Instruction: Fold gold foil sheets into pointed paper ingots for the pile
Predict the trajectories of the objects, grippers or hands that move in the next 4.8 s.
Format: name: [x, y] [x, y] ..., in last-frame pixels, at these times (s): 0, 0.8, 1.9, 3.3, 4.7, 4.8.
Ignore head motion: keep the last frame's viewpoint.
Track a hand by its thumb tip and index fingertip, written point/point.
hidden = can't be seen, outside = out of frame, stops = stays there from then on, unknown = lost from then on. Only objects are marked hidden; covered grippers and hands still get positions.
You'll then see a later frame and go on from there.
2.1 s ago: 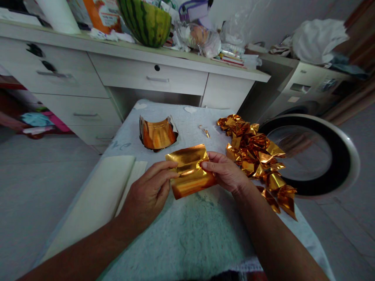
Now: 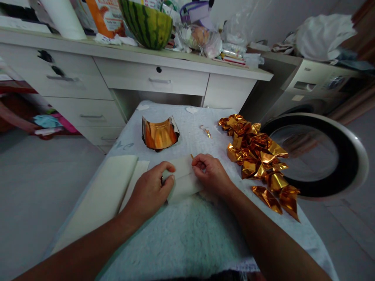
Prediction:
left hand: [175, 177]/[175, 174] [179, 186]/[190, 182] [185, 198]/[189, 183] [175, 183]/[187, 180] [175, 184]/[188, 172] [175, 184]/[188, 173]
right hand: [196, 168]/[193, 168] [198, 172]/[190, 173] [193, 182]/[191, 184] [192, 174]/[192, 167] [193, 176]/[188, 160] [194, 176]/[191, 160]

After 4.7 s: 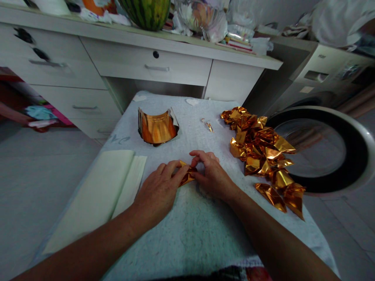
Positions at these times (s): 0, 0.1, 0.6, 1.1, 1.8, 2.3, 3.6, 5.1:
left hand: [174, 180]/[188, 168] [174, 181]/[188, 169] [174, 181]/[187, 167] [175, 180]/[189, 167] [174, 181]/[191, 172] [175, 181]/[192, 173] [177, 182]/[192, 172] [166, 178]/[176, 171]
right hand: [194, 173]/[188, 156] [194, 172]/[191, 156] [196, 173]/[197, 172] [197, 172]/[195, 171] [197, 170]/[196, 168] [196, 170]/[191, 163] [196, 171]/[193, 162] [186, 176]/[189, 169]

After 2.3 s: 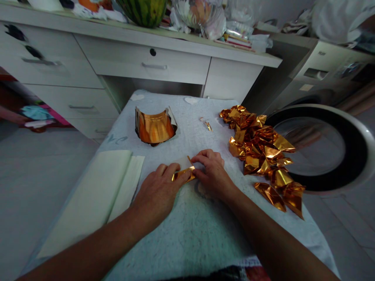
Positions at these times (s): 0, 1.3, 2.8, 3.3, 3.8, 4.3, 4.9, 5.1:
gold foil sheet with white backing: [185, 169] [185, 170] [178, 175] [175, 175] stops
left hand: [174, 181]/[191, 173] [176, 182]/[191, 172] [164, 178]/[174, 171] [162, 179]/[168, 180] [162, 201]/[178, 187] [154, 209]/[170, 192] [162, 203]/[170, 192] [174, 200]/[176, 189]
right hand: [194, 170]/[189, 163] [195, 170]/[191, 161] [184, 176]/[187, 169] [180, 177]/[187, 172] [182, 176]/[186, 172] [187, 173]/[187, 171] [182, 179]/[187, 172] [185, 178]/[186, 173]

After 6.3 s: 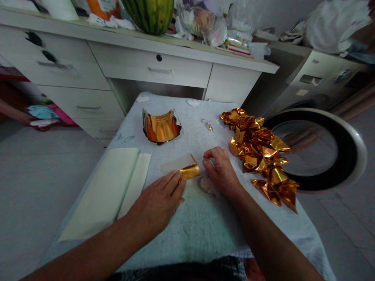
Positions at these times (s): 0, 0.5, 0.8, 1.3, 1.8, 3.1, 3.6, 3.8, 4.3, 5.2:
left hand: [181, 196]/[185, 181] [177, 198]/[179, 183] [170, 201]/[173, 189] [179, 186]/[181, 180] [167, 179]/[175, 181] [185, 183]/[186, 185] [185, 183]/[184, 184] [184, 180]/[184, 184] [184, 177]/[183, 180] [182, 177]/[183, 177]
right hand: [204, 162]/[202, 161] [187, 173]/[185, 174] [180, 179]/[185, 173] [196, 177]/[192, 169] [195, 178]/[189, 170] [192, 182]/[192, 180] [194, 177]/[194, 179] stops

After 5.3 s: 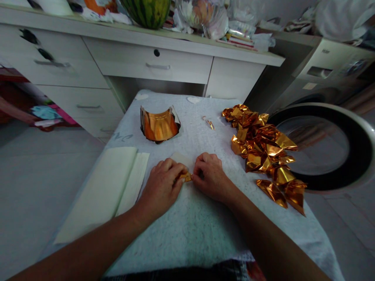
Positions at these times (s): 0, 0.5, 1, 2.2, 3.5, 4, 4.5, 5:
gold foil sheet with white backing: [187, 171] [185, 168] [187, 169] [188, 169] [178, 170] [180, 169] [183, 161] [186, 177]
left hand: [182, 177]/[186, 177] [184, 178]/[191, 174] [182, 178]/[191, 175] [181, 179]/[191, 177] [170, 170]/[170, 165] [175, 166]/[175, 161] [179, 171]/[179, 160] [181, 174]/[188, 164]
right hand: [194, 175]/[195, 178] [190, 175]/[193, 166] [199, 175]/[193, 159] [202, 174]/[197, 149] [188, 176]/[183, 166] [186, 174]/[187, 141] [184, 173]/[183, 154] [183, 169]/[184, 156]

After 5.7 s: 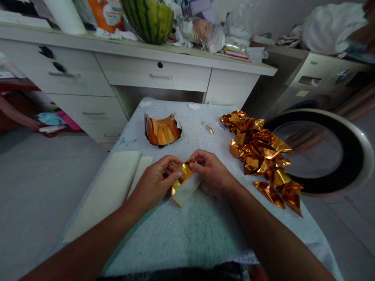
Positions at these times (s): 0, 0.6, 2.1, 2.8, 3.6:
gold foil sheet with white backing: [185, 184] [190, 180] [183, 167] [188, 169] [189, 169]
left hand: [182, 172]/[183, 166] [184, 173]/[189, 170] [179, 174]/[178, 161] [184, 180]/[188, 179] [189, 185]/[192, 188]
right hand: [188, 166]/[190, 164] [190, 162]/[192, 161] [193, 160]/[198, 145] [194, 161]/[194, 159] [198, 186]/[192, 181]

